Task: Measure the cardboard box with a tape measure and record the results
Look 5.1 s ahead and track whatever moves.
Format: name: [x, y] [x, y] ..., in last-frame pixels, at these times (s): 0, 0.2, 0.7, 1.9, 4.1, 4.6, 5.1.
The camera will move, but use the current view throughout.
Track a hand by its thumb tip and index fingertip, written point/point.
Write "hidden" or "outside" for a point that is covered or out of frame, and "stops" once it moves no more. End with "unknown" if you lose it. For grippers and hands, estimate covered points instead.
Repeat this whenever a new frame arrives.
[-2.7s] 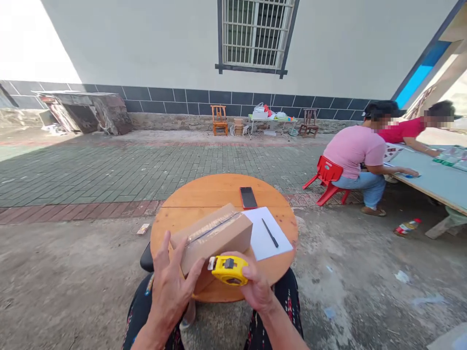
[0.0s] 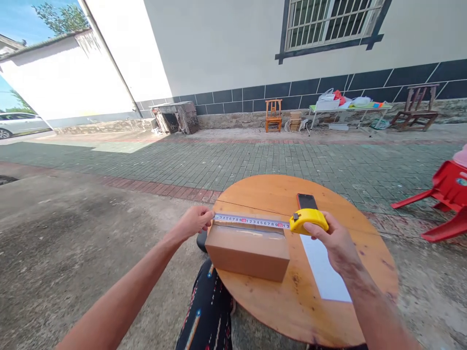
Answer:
brown cardboard box: [248, 249] [248, 249] [248, 249] [248, 249] [248, 249] [251, 243] [251, 224]
yellow tape measure: [309, 221] [309, 221] [317, 222] [304, 258] outside outside outside
left hand: [216, 215]/[210, 223] [217, 215]/[210, 223] [223, 217]/[214, 226] [225, 201]/[223, 209] [250, 298]/[252, 310] [241, 241]/[248, 231] [258, 207]/[261, 203]
right hand: [304, 221]/[306, 216] [304, 221]/[307, 216] [312, 224]/[313, 218] [289, 267]/[295, 244] unknown

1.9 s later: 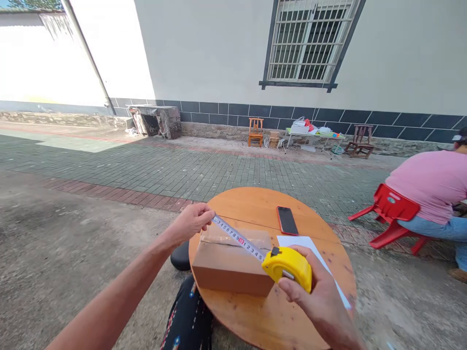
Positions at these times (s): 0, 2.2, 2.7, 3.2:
brown cardboard box: [233, 261] [233, 261] [238, 256] [236, 237]
yellow tape measure: [287, 267] outside outside outside
left hand: [215, 213]/[211, 222] [239, 313]/[240, 325] [228, 254]/[235, 244] [243, 220]/[246, 216]

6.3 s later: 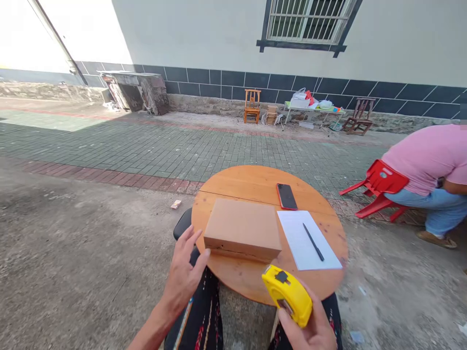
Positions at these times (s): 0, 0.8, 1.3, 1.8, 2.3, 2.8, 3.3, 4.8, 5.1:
brown cardboard box: [243, 229] [239, 229] [245, 226] [218, 202] stops
yellow tape measure: [288, 295] [246, 218] [224, 190] stops
black pen: [313, 242] [313, 242] [313, 242] [313, 242] [318, 235] [378, 298] [357, 286] [322, 274] [322, 274]
white sheet of paper: [307, 239] [307, 239] [307, 239] [307, 239] [307, 239] [310, 250] [302, 253] [296, 249] [296, 249]
left hand: [204, 250]/[202, 232] [212, 235]/[213, 223] unknown
right hand: [284, 302]/[291, 281] [254, 229]/[239, 211] [271, 235]/[275, 221] [266, 219]/[261, 213] [323, 242]/[318, 244] [375, 300]/[367, 285] [340, 274]/[336, 272] [305, 261]/[301, 265] [304, 261]/[300, 265]

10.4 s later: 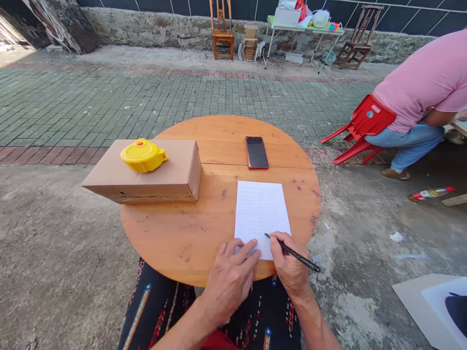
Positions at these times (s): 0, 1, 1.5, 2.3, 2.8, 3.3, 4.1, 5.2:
black pen: [293, 253] [297, 253] [294, 251] [293, 251] [304, 255] [298, 262] [262, 229] [265, 212]
left hand: [250, 263]/[261, 254] [251, 263]/[261, 253] [250, 263]/[260, 253] [252, 262]/[260, 254] [250, 263]/[260, 254] [250, 264]/[260, 255] [251, 264]/[256, 262] [243, 264]/[244, 240]
right hand: [275, 237]/[269, 238] [278, 237]/[273, 237] [276, 236]/[272, 237] [275, 236]/[271, 237] [283, 238]/[279, 237] [284, 249]/[284, 238] [282, 232]/[261, 221] [276, 229]/[270, 216]

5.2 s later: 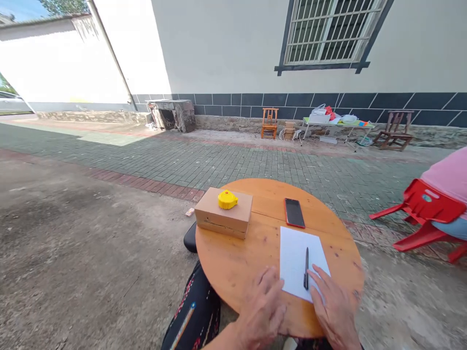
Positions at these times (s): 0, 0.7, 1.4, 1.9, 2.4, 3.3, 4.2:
brown cardboard box: [224, 213] [230, 216] [227, 239] [237, 237] [238, 243] stops
yellow tape measure: [227, 199] [227, 199] [242, 227] [282, 230] [292, 268] [275, 349] [291, 218]
left hand: [281, 306]/[284, 282] [206, 215]/[207, 210] [199, 260]/[201, 248] [212, 233]/[217, 220] [211, 261]/[208, 239] [241, 322]/[230, 337] [207, 216]/[202, 224]
right hand: [313, 286]/[307, 272] [251, 224]/[254, 218] [233, 236]/[242, 216] [280, 223]/[281, 220] [300, 266]/[297, 252] outside/[266, 334] [292, 212]/[289, 217]

